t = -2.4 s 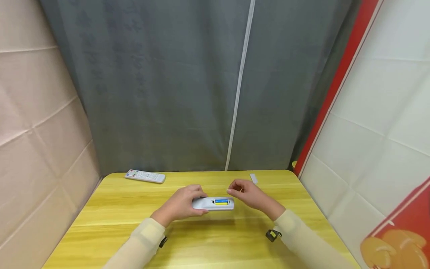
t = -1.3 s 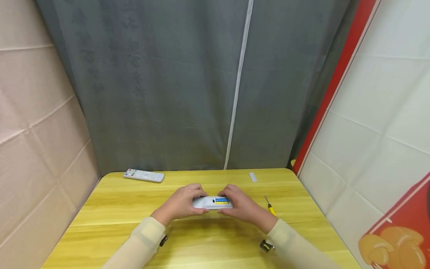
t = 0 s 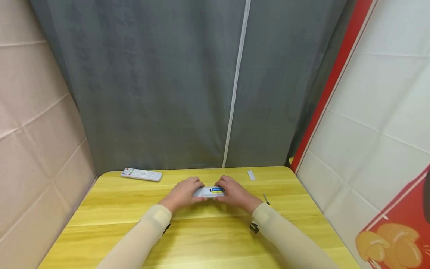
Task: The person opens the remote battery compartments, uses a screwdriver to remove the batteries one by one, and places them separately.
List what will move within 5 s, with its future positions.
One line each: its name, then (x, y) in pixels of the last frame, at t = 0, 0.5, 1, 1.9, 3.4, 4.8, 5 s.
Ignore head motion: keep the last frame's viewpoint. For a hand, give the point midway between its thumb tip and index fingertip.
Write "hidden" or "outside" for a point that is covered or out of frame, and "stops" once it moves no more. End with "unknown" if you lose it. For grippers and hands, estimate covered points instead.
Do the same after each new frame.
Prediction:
right hand: (214, 194) (215, 191) (216, 196) (216, 197) (261, 196) (268, 208) (268, 208)

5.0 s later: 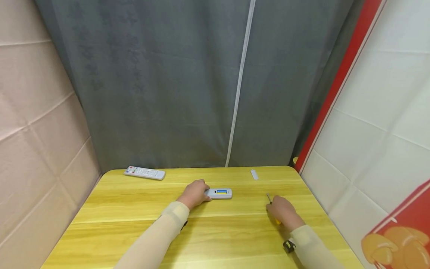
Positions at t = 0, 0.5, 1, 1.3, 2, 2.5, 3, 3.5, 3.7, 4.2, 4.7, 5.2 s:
yellow-handled screwdriver: (273, 209) (274, 208) (274, 207) (271, 203) (261, 197) (254, 195) (240, 192) (237, 189) (235, 189) (233, 187) (231, 186) hidden
right hand: (271, 209) (272, 208) (272, 208) (268, 205) (256, 199) (247, 198) (237, 195) (237, 193) (236, 191) (233, 188) (230, 188) unknown

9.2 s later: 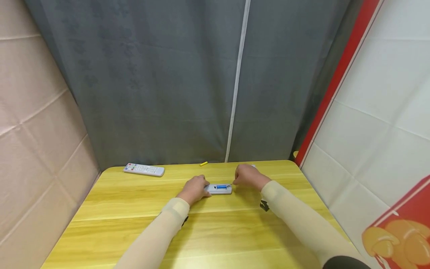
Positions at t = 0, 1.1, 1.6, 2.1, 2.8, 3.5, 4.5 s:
yellow-handled screwdriver: (234, 183) hidden (227, 183) (232, 182) (233, 176) (234, 172) (239, 178)
blue battery: (222, 187) (222, 187) (222, 187) (222, 186) (221, 183) (223, 167) (225, 163)
right hand: (235, 185) (222, 178) (225, 179) (234, 183) (234, 178) (232, 175) (234, 181)

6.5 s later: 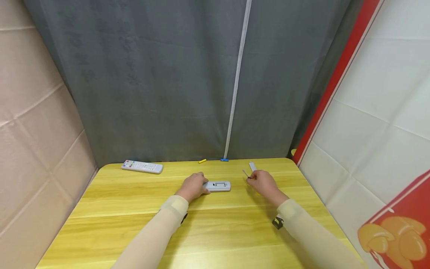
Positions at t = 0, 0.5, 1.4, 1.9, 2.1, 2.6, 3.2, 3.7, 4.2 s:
yellow-handled screwdriver: (251, 179) (257, 182) (266, 188) (264, 193) (262, 194) stops
left hand: (209, 189) (209, 189) (209, 189) (209, 189) (209, 189) (209, 188) (209, 189) (208, 189) (200, 185)
right hand: (249, 183) (255, 185) (263, 184) (261, 189) (261, 190) (260, 192) (260, 192) (259, 187) (253, 186)

